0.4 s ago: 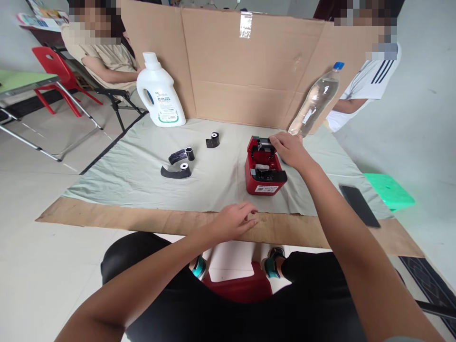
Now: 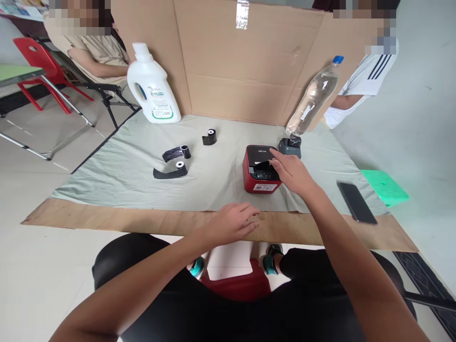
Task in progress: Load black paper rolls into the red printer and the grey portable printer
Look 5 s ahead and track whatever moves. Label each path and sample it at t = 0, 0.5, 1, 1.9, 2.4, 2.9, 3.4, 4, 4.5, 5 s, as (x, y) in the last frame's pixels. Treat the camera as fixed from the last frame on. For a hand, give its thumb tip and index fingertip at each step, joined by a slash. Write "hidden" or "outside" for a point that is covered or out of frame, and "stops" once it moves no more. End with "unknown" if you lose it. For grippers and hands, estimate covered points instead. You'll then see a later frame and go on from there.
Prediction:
red printer with black lid: (261, 170) (264, 170) (265, 170) (264, 165) (253, 128) stops
grey portable printer: (290, 148) (290, 148) (290, 148) (290, 148) (290, 148) (291, 147) (274, 182) (266, 186) stops
left hand: (257, 222)/(257, 216) (246, 199)/(248, 197) (247, 177)/(247, 171) (254, 160)/(251, 152) unknown
right hand: (273, 158)/(267, 150) (285, 171)/(281, 159) (273, 185)/(280, 162) (265, 178)/(276, 157) (254, 137)/(258, 122) (281, 149)/(304, 142) (266, 192)/(289, 169) (254, 198)/(276, 174) (255, 198)/(278, 173) (256, 198)/(281, 172)

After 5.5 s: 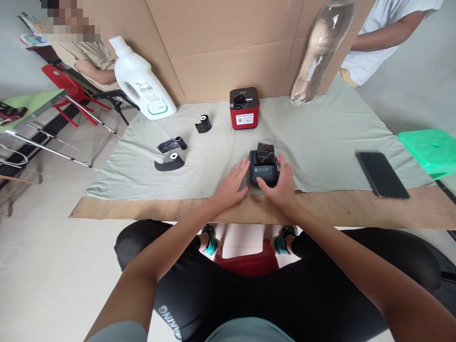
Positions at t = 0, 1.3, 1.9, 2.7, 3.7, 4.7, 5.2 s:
grey portable printer: (264, 168) (263, 166) (263, 162) (258, 160) stops
black paper roll: hidden (266, 155) (266, 159) (248, 184) (247, 180) (200, 138) (201, 140)
left hand: (245, 186)/(252, 161) (250, 193)/(265, 182) (247, 193)/(260, 192) (243, 185)/(244, 181) (242, 183)/(241, 174) (236, 199)/(235, 198) (239, 196)/(240, 195)

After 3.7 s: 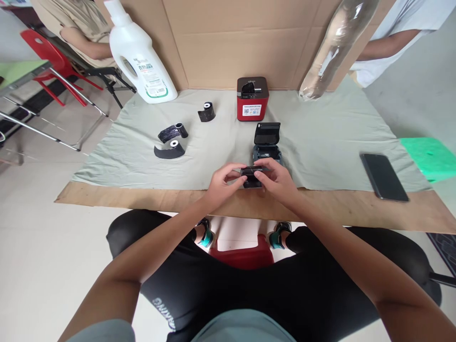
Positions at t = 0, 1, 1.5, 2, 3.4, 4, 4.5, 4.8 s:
grey portable printer: (266, 149) (266, 149) (266, 149) (266, 149) (266, 149) (267, 157) (269, 159) (268, 162)
black paper roll: (253, 173) (203, 126) stops
black paper roll: (208, 111) (208, 111) (209, 113) hidden (267, 148) (267, 153) hidden hidden
left hand: (248, 176)/(246, 167) (241, 192)/(240, 191) (245, 189)/(245, 188) (244, 194)/(245, 192) (250, 191)/(255, 190) (252, 190)/(261, 183) (254, 191)/(265, 182) (253, 188)/(261, 183)
right hand: (253, 172)/(253, 167) (199, 123)/(201, 118) (209, 110)/(207, 108) unknown

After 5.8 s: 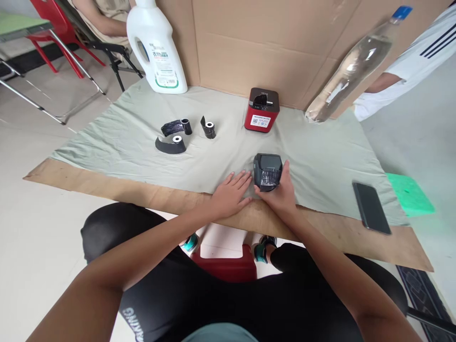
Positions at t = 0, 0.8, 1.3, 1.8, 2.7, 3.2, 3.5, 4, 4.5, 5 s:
red printer with black lid: (261, 110) (261, 110) (261, 110) (266, 120) (261, 157) stops
grey portable printer: (268, 172) (297, 128) stops
left hand: (252, 197)/(252, 178) (253, 200)/(253, 181) (242, 125)/(243, 116) (252, 119)/(252, 113) (237, 171)/(244, 151) (234, 170)/(245, 158) (234, 167)/(245, 155) (234, 166)/(242, 159) (266, 144)/(263, 148) (253, 153)/(255, 152)
right hand: (255, 186)/(286, 158) (286, 139)/(313, 123) (277, 125)/(297, 103) (264, 136)/(280, 115) (259, 185)/(277, 159) (260, 186)/(275, 162) stops

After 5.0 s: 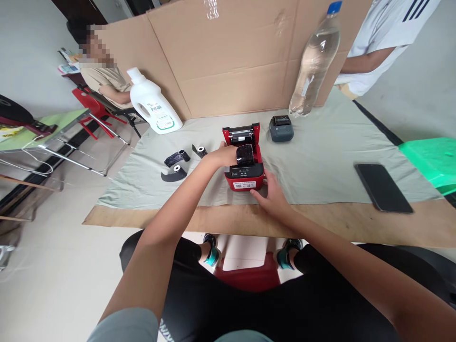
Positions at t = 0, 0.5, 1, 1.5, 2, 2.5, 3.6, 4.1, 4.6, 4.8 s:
black paper roll: (244, 155) (214, 156) (242, 195) (241, 190) (244, 193) (245, 194) (205, 141) (210, 147) stops
left hand: (240, 163)/(241, 162) (221, 163)/(221, 146) (244, 201)/(244, 188) (241, 199)/(238, 188) (241, 200)/(240, 188) (241, 199)/(242, 191) (228, 194)/(225, 179) (228, 194)/(226, 180) unknown
right hand: (252, 189)/(259, 166) (258, 185)/(262, 168) (245, 198)/(243, 192) (244, 196)/(241, 187) (243, 193)/(243, 187) (242, 198)/(243, 188) (207, 145)/(206, 139) (211, 153)/(209, 146) (207, 200)/(204, 201) (241, 212)/(245, 212)

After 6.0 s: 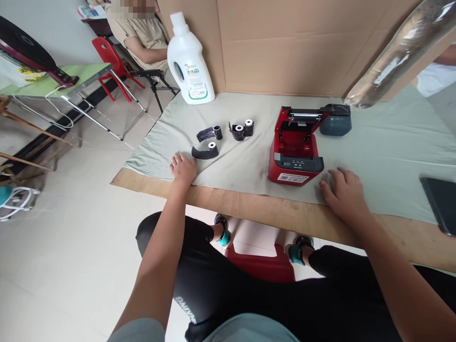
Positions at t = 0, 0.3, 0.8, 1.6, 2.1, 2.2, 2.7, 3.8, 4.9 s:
black paper roll: (212, 149) (212, 149) (212, 149) (301, 185) (323, 183) (330, 176) (297, 154) (302, 155) hidden
left hand: (193, 159)/(182, 156) (192, 159)/(179, 154) (185, 149)/(175, 144) (303, 195)/(308, 192) (314, 196)/(325, 192) (312, 195)/(320, 194) (300, 171)/(309, 170) (296, 163)/(300, 162) (297, 132)/(300, 120)
right hand: (322, 182)/(324, 172) (326, 180)/(335, 168) (327, 181)/(335, 169) (305, 206)/(304, 187) (325, 192)/(319, 176) (333, 183)/(325, 165) (297, 147)/(288, 148) (296, 142)/(295, 150) (312, 152)/(309, 132)

